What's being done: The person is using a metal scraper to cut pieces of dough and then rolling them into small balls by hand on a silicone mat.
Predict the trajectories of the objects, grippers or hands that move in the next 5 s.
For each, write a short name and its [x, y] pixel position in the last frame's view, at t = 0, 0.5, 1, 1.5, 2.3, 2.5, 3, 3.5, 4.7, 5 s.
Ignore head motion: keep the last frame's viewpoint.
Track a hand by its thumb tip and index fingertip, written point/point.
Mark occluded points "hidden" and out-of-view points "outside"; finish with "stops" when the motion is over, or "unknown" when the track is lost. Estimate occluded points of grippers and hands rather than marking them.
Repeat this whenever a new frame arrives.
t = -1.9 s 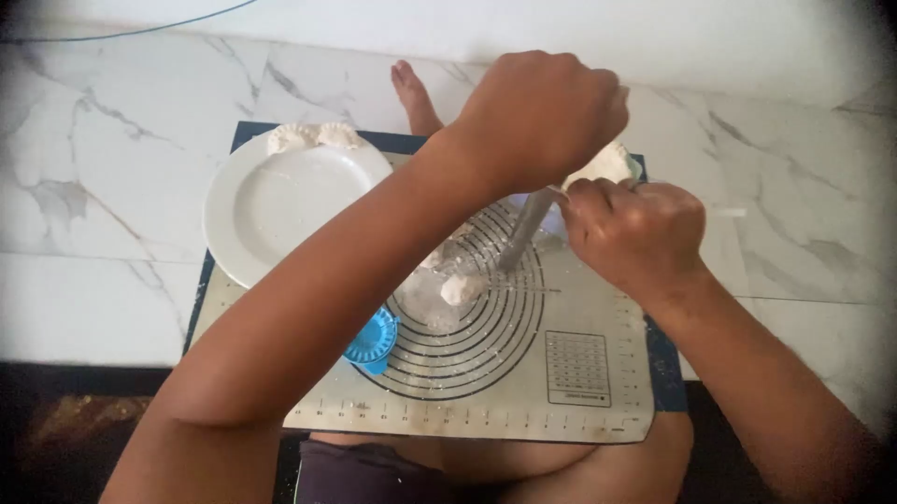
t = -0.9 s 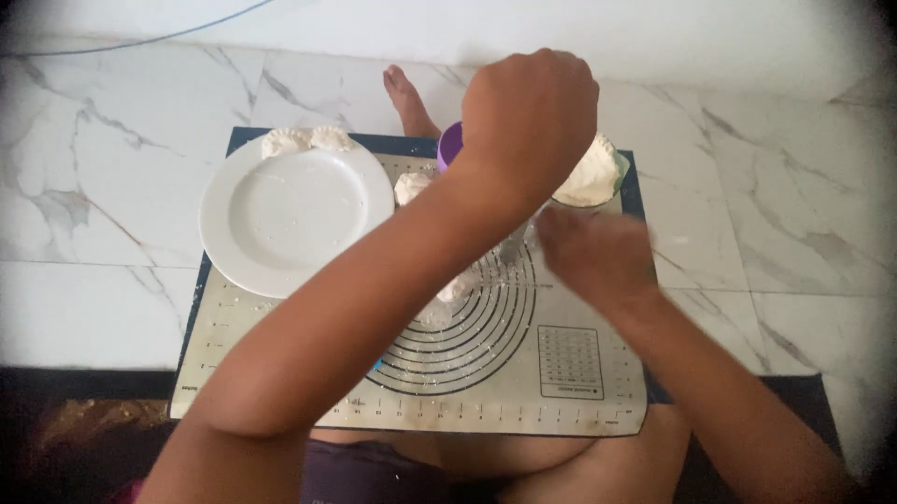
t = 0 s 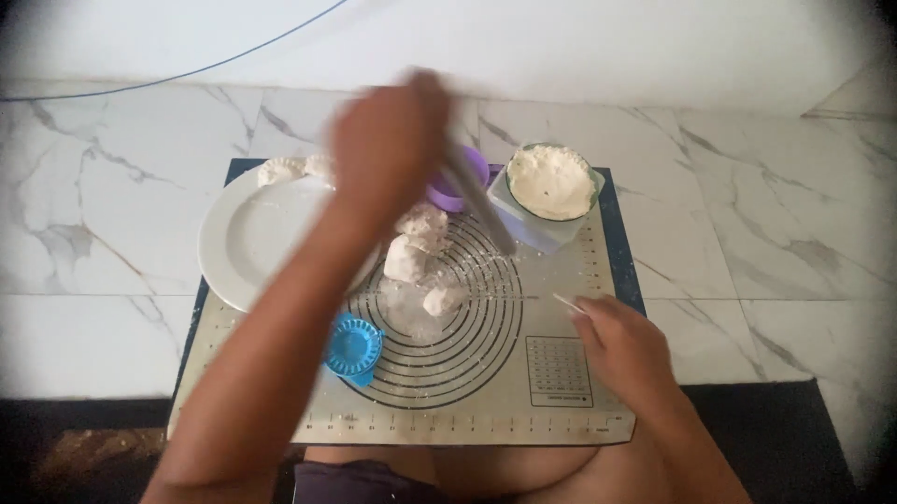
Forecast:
metal rolling pin: [472, 193] [363, 164] [380, 157] [380, 166] [383, 170] [382, 168] [380, 175] [385, 180] [382, 183] [377, 179]
clear plastic scraper knife: [575, 307] [545, 350] [444, 385] [506, 314] [427, 370] [480, 316] [513, 296] [488, 335] [498, 253] [543, 287]
left hand: [437, 90]/[428, 124] [208, 124]/[254, 146] [220, 145]/[273, 154] [227, 151]/[279, 161] [236, 149]/[283, 162] [235, 148]/[283, 161] [240, 151]/[288, 163] [247, 153]/[289, 166] [251, 150]/[291, 168] [246, 151]/[284, 168]
right hand: [579, 321]/[578, 304] [549, 367]/[537, 334] [454, 404]/[444, 383] [518, 325]/[511, 315] [441, 383]/[434, 374] [492, 326]/[486, 315] [523, 298]/[518, 293] [505, 334]/[499, 332] [509, 262]/[506, 257] [559, 293]/[547, 280]

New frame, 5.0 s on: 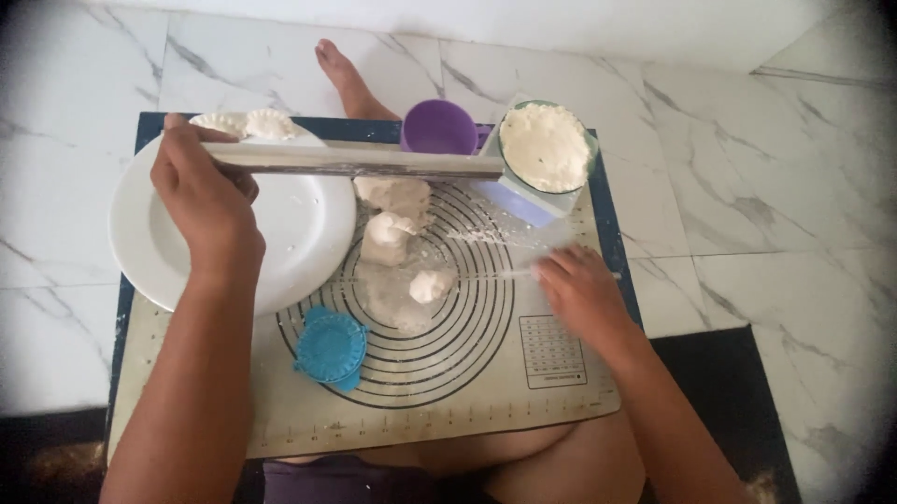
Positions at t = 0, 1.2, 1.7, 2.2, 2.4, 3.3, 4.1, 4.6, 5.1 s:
clear plastic scraper knife: [530, 273] [519, 295] [475, 269] [514, 285] [494, 278] [487, 272] [468, 242] stops
right hand: [546, 279]/[534, 265] [528, 263]/[536, 264] [479, 238]/[487, 235] [521, 248]/[529, 250] [503, 232]/[510, 236] [488, 225]/[490, 223] [487, 250]/[482, 246] [484, 249]/[481, 245] [479, 251]/[478, 250]

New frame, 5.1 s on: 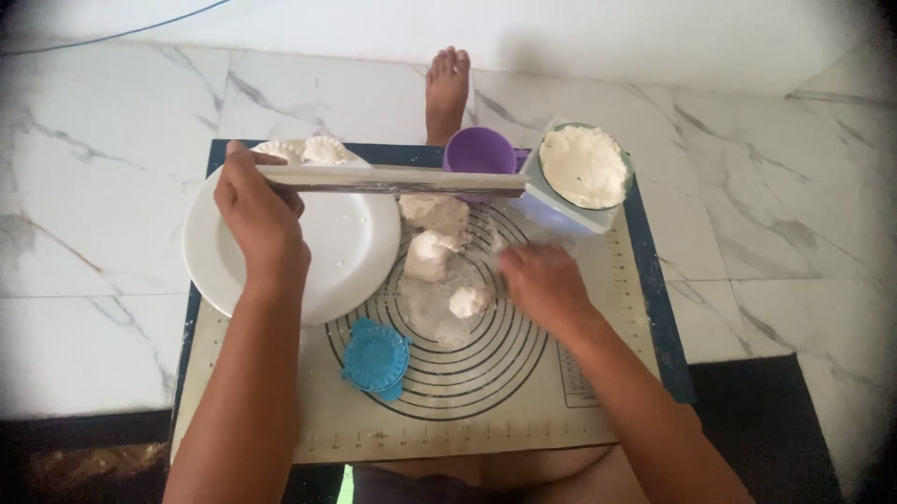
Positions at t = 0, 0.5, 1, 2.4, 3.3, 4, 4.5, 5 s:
metal rolling pin: [387, 179] [383, 176] [384, 176] [383, 181] [384, 179] [379, 177] [390, 187] [424, 249]
clear plastic scraper knife: [495, 252] [510, 245] [508, 273] [519, 273] [519, 263] [528, 283] [565, 287] [568, 286]
left hand: [234, 146]/[279, 165] [226, 147]/[273, 163] [228, 146]/[276, 161] [229, 147]/[276, 164] [231, 148]/[273, 165] [227, 146]/[265, 167] [233, 143]/[280, 167] [296, 154]/[336, 186]
right hand: [507, 264]/[506, 263] [525, 253]/[519, 248] [527, 280]/[525, 276] [525, 281]/[514, 265] [521, 274]/[511, 254] [524, 289]/[523, 281] [565, 299]/[566, 281] [567, 298]/[573, 276]

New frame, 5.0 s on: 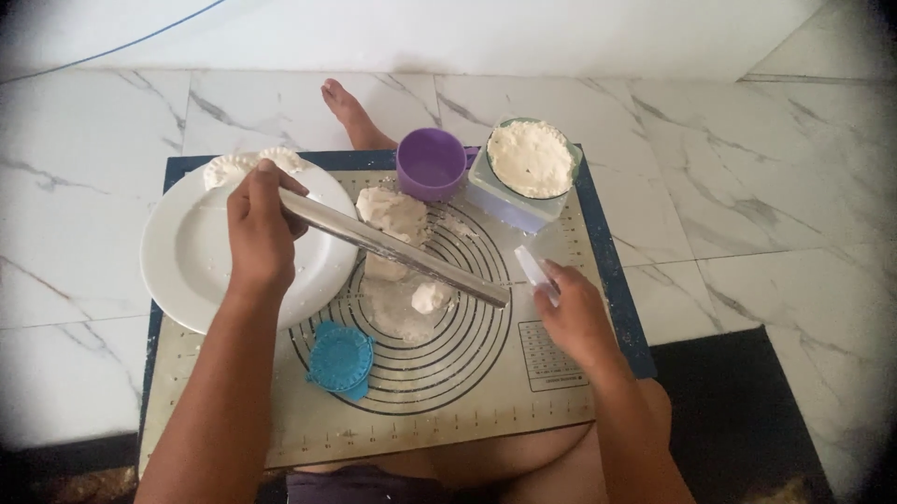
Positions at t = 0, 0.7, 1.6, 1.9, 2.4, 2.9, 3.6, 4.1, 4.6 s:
metal rolling pin: [387, 246] [455, 290] [596, 265] [597, 281] stops
clear plastic scraper knife: [540, 276] [540, 300] [540, 300] [540, 300] [540, 300] [540, 300] [540, 300] [540, 300] hidden
small dough ball: [430, 297] [430, 297] [430, 297] [430, 297] [441, 281] [438, 278] [449, 293] [445, 284] [483, 258]
left hand: [260, 166]/[302, 193] [370, 219]/[399, 235] [299, 168]/[318, 170] [293, 162]/[313, 165] [280, 159]/[304, 161] [281, 162]/[305, 164] [285, 160]/[304, 164] [285, 158]/[301, 163] [275, 159]/[298, 160]
right hand: [540, 288]/[545, 266] [507, 364]/[507, 320] [604, 325]/[618, 303] [581, 316]/[596, 283] [453, 291]/[452, 269] [449, 286]/[448, 269] [456, 303]/[465, 284] [456, 293]/[459, 269] [513, 238]/[489, 235]

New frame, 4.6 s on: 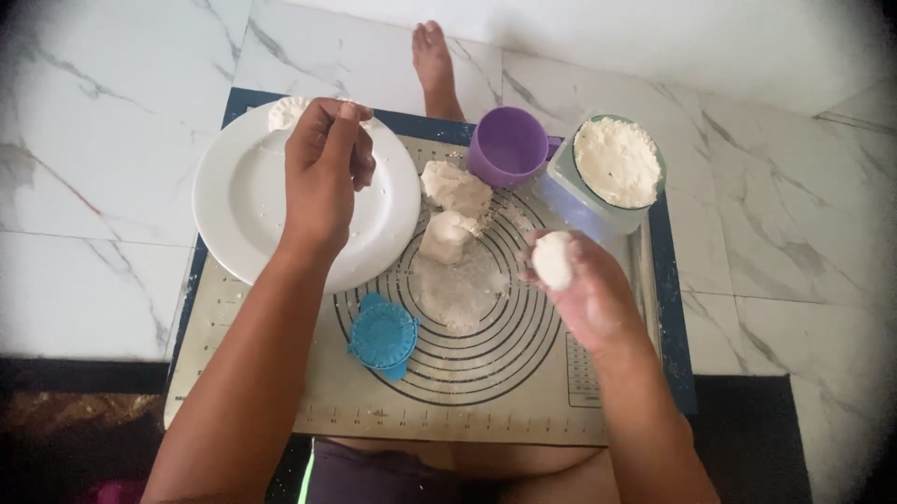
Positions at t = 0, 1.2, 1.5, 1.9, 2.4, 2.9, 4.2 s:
small dough ball: [554, 260] [561, 236] [540, 221] [546, 224] [558, 247] [545, 229] [539, 224]
right hand: [576, 242]/[549, 234] [548, 197]/[555, 238] [553, 200]/[525, 206] [543, 202]/[533, 201] [543, 202]/[552, 243] [540, 201]/[527, 206] [547, 203]/[520, 200]

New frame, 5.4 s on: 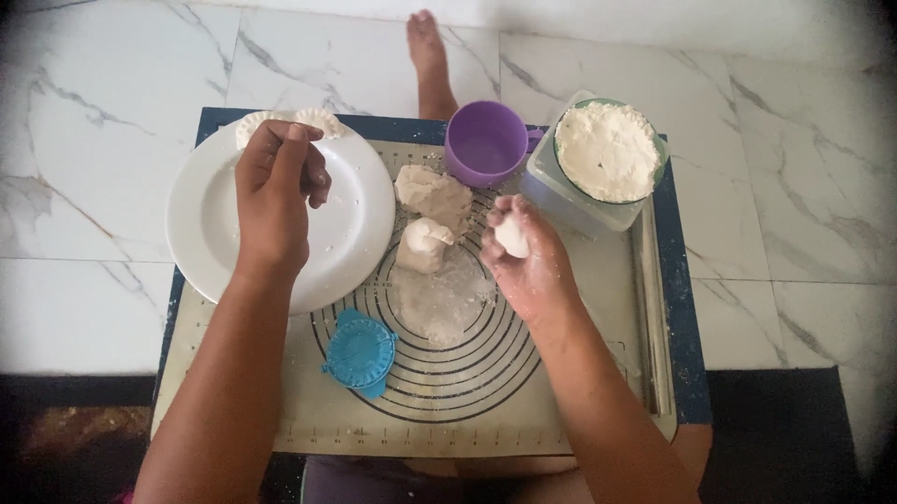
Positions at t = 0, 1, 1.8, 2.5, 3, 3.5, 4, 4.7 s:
small dough ball: [512, 237] [533, 251] [558, 252] [509, 123] [495, 128] [517, 112] [538, 154] [507, 211]
left hand: [292, 132]/[318, 136] [291, 133]/[317, 136] [225, 115]/[255, 116] [109, 108]/[134, 106] [139, 111]/[160, 105] [146, 103]/[173, 100] [166, 110]/[186, 104] [199, 108]/[219, 110]
right hand: [519, 204]/[502, 203] [557, 193]/[531, 229] [574, 197]/[560, 233] [510, 148]/[512, 101] [492, 155]/[499, 118] [518, 138]/[522, 91] [575, 146]/[538, 115] [515, 176]/[494, 162]

